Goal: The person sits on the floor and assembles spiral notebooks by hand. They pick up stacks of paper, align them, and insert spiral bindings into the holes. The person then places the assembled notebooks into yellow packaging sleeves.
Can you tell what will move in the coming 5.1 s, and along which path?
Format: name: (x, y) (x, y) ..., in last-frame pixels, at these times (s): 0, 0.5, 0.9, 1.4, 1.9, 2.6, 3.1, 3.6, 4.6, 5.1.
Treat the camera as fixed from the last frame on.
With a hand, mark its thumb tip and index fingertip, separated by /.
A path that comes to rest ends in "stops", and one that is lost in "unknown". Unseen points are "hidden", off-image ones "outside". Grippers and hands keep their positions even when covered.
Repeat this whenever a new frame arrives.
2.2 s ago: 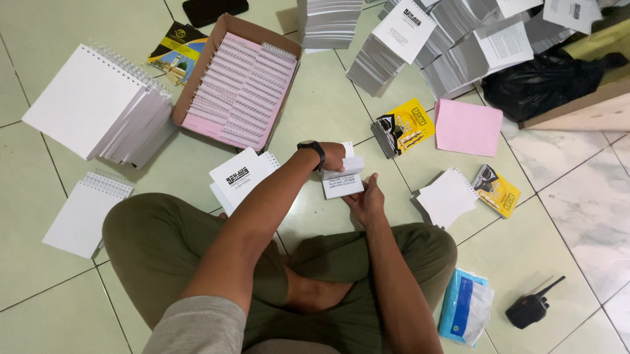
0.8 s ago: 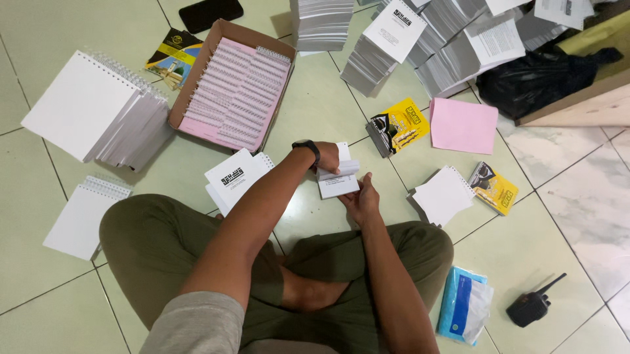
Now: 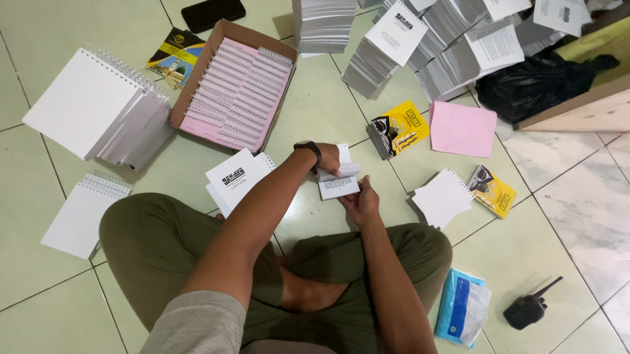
left hand: (341, 172)/(329, 168) (340, 174)/(327, 170) (339, 179)/(327, 175) (338, 182)/(328, 181) stops
right hand: (367, 176)/(348, 179) (354, 187)/(357, 178) (357, 181)/(357, 177) (357, 182)/(361, 175) (353, 184)/(360, 178) (347, 182)/(359, 173) (346, 183)/(358, 173) (349, 182)/(361, 173) (347, 193)/(362, 174) (347, 181)/(359, 173)

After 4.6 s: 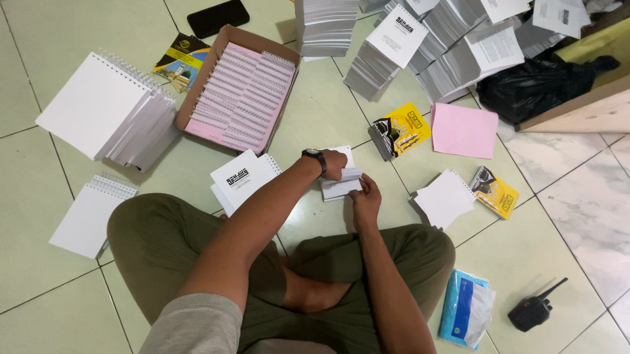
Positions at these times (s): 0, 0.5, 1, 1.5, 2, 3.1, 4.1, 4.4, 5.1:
left hand: (337, 177)/(331, 177) (340, 181)/(334, 179) (339, 183)/(336, 176) (339, 182)/(333, 178) (340, 182)/(334, 177) (340, 181)/(335, 177) (340, 178)/(337, 172) (342, 183)/(339, 178) (337, 202)/(339, 187)
right hand: (349, 192)/(363, 173) (349, 180)/(361, 173) (348, 185)/(360, 173) (348, 185)/(365, 175) (349, 181)/(361, 172) (349, 179)/(360, 172) (348, 186)/(359, 183) (372, 170)/(356, 177) (359, 183)/(362, 170)

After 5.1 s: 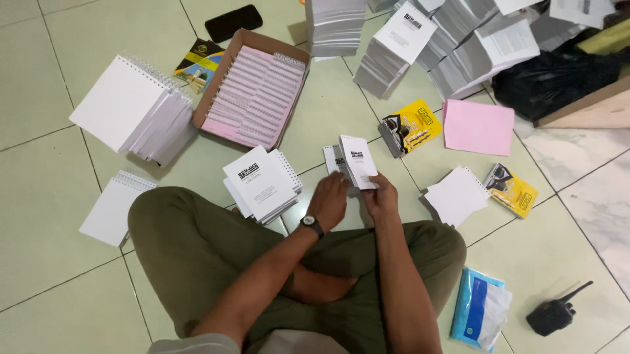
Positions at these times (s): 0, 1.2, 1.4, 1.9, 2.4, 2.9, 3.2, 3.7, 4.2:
punched stack of printed pages: (358, 162) (365, 157) (351, 164) (352, 168) (321, 190) (254, 181) (261, 183) stops
left hand: (345, 195)/(348, 181) (349, 159)/(346, 152) (339, 167)/(331, 152) (337, 174)/(334, 162) (301, 197)/(302, 185) (243, 176)/(235, 163) (262, 197)/(261, 179) stops
right hand: (368, 177)/(371, 165) (360, 173)/(376, 153) (358, 177)/(366, 163) (358, 180)/(361, 172) (338, 200)/(346, 180) (271, 180)/(285, 182) (272, 181)/(293, 180) (340, 180)/(363, 173) (350, 181)/(355, 167)

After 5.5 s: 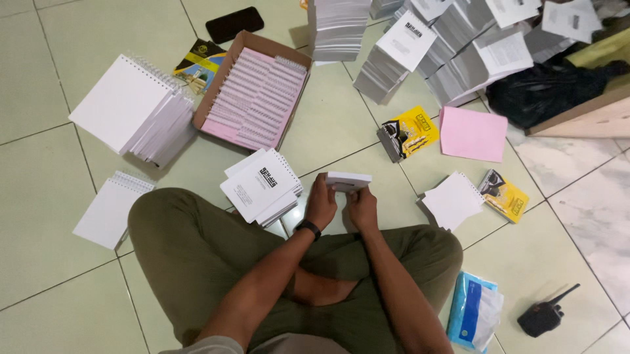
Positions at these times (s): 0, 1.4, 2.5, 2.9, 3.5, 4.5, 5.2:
punched stack of printed pages: (346, 182) (304, 148) (287, 143) (293, 149) (298, 160) stops
stack of yellow covers: (408, 133) (364, 143) (339, 154) stops
stack of white back covers: (452, 201) (452, 201) (449, 196) (399, 165) (395, 162) stops
left hand: (333, 187)/(332, 176) (296, 162)/(290, 148) (284, 158)/(273, 144) (289, 163)/(280, 146) (294, 168)/(289, 151) (292, 163)/(291, 147) (284, 154)/(289, 147)
right hand: (357, 194)/(355, 188) (361, 142)/(372, 128) (441, 190)/(460, 206) (397, 165)/(417, 159) (401, 164)/(426, 152) (339, 166)/(362, 158) (361, 153)/(362, 144)

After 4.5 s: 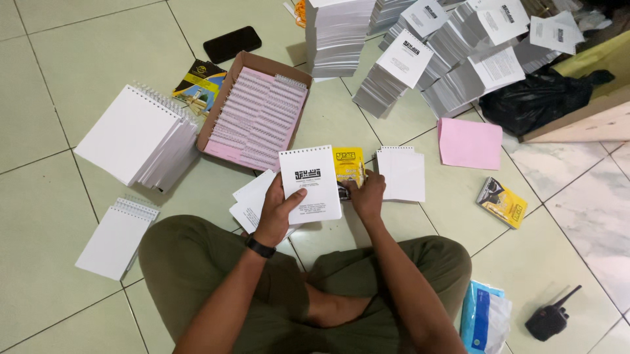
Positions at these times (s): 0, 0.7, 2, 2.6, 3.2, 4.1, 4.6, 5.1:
punched stack of printed pages: (310, 184) (312, 185) (323, 194) (358, 214) (354, 213) (208, 102) (189, 100) (187, 103)
single yellow cover: (348, 169) (360, 168) (309, 188) hidden hidden hidden hidden hidden
single white back cover: (406, 177) (406, 177) (345, 199) hidden hidden hidden hidden hidden
left hand: (306, 187)/(303, 171) (297, 179)/(300, 170) (322, 194)/(314, 181) (346, 223)/(340, 204) (341, 217)/(337, 207) (206, 111)/(191, 102) (186, 108)/(174, 106) (186, 111)/(167, 105)
right hand: (345, 182)/(367, 173) (372, 174)/(372, 164) (360, 204)/(366, 201) (360, 224)/(363, 216) (362, 221)/(361, 217) (275, 145)/(272, 133) (209, 128)/(200, 110) (242, 112)/(233, 92)

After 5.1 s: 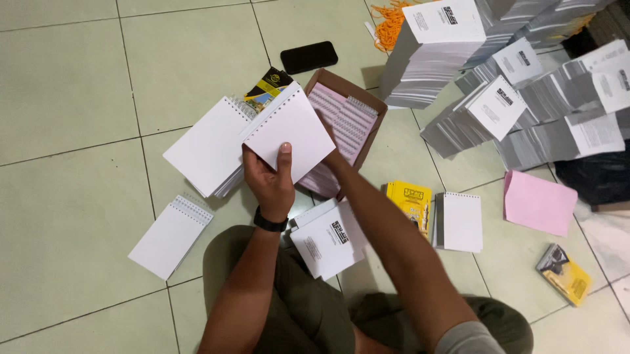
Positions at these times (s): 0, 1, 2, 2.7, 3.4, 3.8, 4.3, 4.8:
punched stack of printed pages: (290, 133) (361, 203) (370, 211) (375, 215) (375, 217) (376, 216) (380, 223) (397, 247)
bunch of wire spiral bindings: hidden (394, 259) (390, 265) (390, 265) (389, 267) (415, 262) stops
wire spiral binding: hidden hidden hidden hidden hidden (397, 282) (390, 270) (503, 316)
wire spiral binding: hidden hidden hidden hidden hidden (471, 281) (492, 294) (492, 294)
left hand: (288, 142)/(270, 132) (359, 200)/(350, 187) (370, 208)/(360, 196) (373, 209)/(365, 198) (372, 213)/(368, 200) (373, 212)/(368, 199) (377, 217)/(372, 204) (393, 243)/(389, 229)
right hand: (308, 127)/(304, 107) (408, 264)/(414, 252) (410, 258)/(397, 247) (397, 259)/(398, 246) (407, 262)/(401, 252) (470, 271)/(466, 252) (371, 268)/(382, 259) (455, 272)/(463, 253)

